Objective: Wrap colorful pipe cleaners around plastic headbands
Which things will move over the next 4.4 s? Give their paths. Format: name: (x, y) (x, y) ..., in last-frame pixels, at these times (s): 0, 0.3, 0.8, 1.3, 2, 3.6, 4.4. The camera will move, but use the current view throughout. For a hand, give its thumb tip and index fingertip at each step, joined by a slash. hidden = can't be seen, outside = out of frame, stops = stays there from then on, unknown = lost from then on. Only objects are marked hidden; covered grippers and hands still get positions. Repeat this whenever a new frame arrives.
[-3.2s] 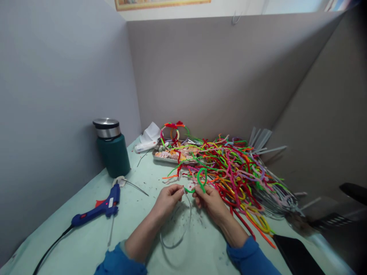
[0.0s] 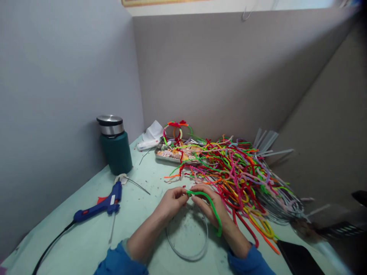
green pipe cleaner: (213, 207) (214, 207) (214, 208) (215, 210) (217, 209) (213, 202) (217, 193)

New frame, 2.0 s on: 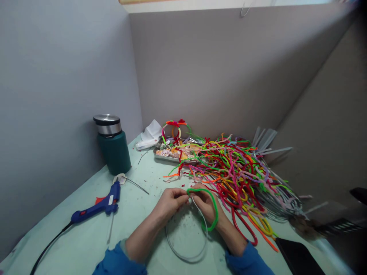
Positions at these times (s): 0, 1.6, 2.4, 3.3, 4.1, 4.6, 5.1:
white plastic headband: (189, 258) (187, 258) (187, 255) (188, 254) (187, 252) (186, 251) (187, 254)
green pipe cleaner: (216, 208) (212, 201) (216, 192) (217, 199) (216, 207) (211, 207) (212, 207)
left hand: (190, 197)/(189, 202) (189, 191)/(185, 193) (186, 192)/(185, 197) (185, 193)/(186, 194) (186, 193)/(187, 193) (186, 194)/(188, 194) (187, 195)/(187, 197)
right hand: (193, 195)/(189, 193) (186, 195)/(187, 197) (188, 192)/(190, 197) (189, 194)/(188, 195) (192, 190)/(191, 195) (195, 189)/(191, 190) (197, 188)/(192, 190)

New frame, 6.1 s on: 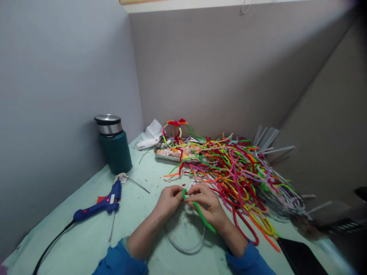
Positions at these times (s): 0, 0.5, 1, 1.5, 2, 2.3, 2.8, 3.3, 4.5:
green pipe cleaner: (202, 218) (196, 219) (199, 219) (199, 217) (202, 223) (204, 227) (201, 222) (198, 218) (197, 235)
right hand: (191, 203)/(185, 202) (198, 197)/(189, 194) (193, 194)/(191, 194) (194, 195)/(190, 196) (192, 192)/(193, 197) (191, 191)/(192, 196) (192, 192)/(195, 203) (192, 197)/(189, 203) (185, 204)/(188, 210)

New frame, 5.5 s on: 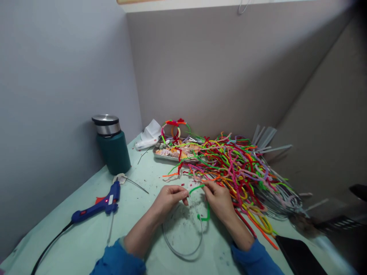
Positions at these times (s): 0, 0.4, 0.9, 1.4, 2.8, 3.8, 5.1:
white plastic headband: (184, 256) (184, 257) (185, 253) (186, 253) (189, 244) (191, 249) (187, 252)
green pipe cleaner: (208, 206) (201, 185) (192, 190) (218, 181) (219, 178) (219, 178) (205, 190)
right hand: (204, 187)/(200, 186) (206, 186)/(201, 179) (197, 188)/(196, 196) (193, 186)/(191, 195) (195, 186)/(195, 196) (196, 183)/(198, 193) (192, 204)/(187, 205)

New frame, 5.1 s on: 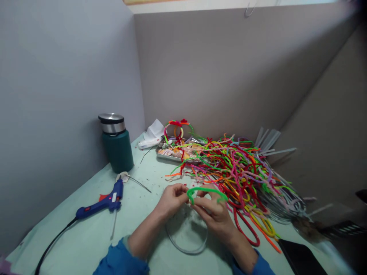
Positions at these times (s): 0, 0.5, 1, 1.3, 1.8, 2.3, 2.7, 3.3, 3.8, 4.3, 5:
white plastic headband: (189, 251) (189, 249) (186, 250) (181, 251) (190, 264) (191, 268) (188, 262) (188, 260) (189, 258) (191, 256) (192, 267)
green pipe cleaner: (208, 190) (189, 206) (187, 244) (212, 248) (214, 214) (207, 238) (205, 241) (208, 244) (189, 253) (196, 192) (202, 194)
left hand: (196, 196)/(192, 196) (196, 195)/(194, 197) (192, 189)/(193, 195) (193, 188)/(193, 196) (198, 202)/(194, 204) (195, 206)/(195, 212) (196, 201)/(194, 206) (197, 204)/(194, 204) (197, 201)/(196, 203) (199, 201)/(199, 200) (196, 207)/(193, 212)
right hand: (195, 204)/(190, 205) (196, 209)/(190, 207) (194, 197)/(192, 203) (196, 196)/(194, 201) (200, 194)/(202, 198) (196, 201)/(195, 206) (195, 211)/(192, 214) (196, 206)/(192, 211) (190, 202)/(190, 206) (199, 193)/(195, 190) (197, 202)/(190, 203)

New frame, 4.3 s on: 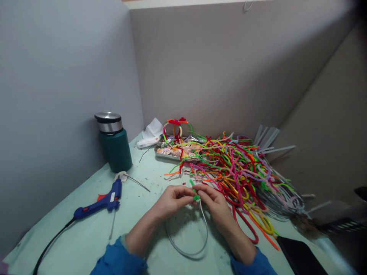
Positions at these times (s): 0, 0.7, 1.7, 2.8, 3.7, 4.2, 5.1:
white plastic headband: (190, 255) (191, 266) (185, 250) (182, 240) (177, 239) (177, 227) (193, 270)
green pipe cleaner: (195, 191) (200, 193) (212, 216) (211, 231) (209, 233) (200, 196) (206, 190)
left hand: (198, 200)/(198, 199) (195, 205)/(192, 210) (190, 194)/(191, 200) (186, 189)/(184, 200) (191, 187)/(191, 195) (184, 179)/(189, 184) (198, 208)/(200, 210)
right hand: (198, 191)/(194, 189) (195, 201)/(188, 202) (201, 202)/(192, 191) (200, 206)/(204, 194) (188, 197)/(189, 205) (203, 187)/(201, 185) (200, 189)/(202, 202)

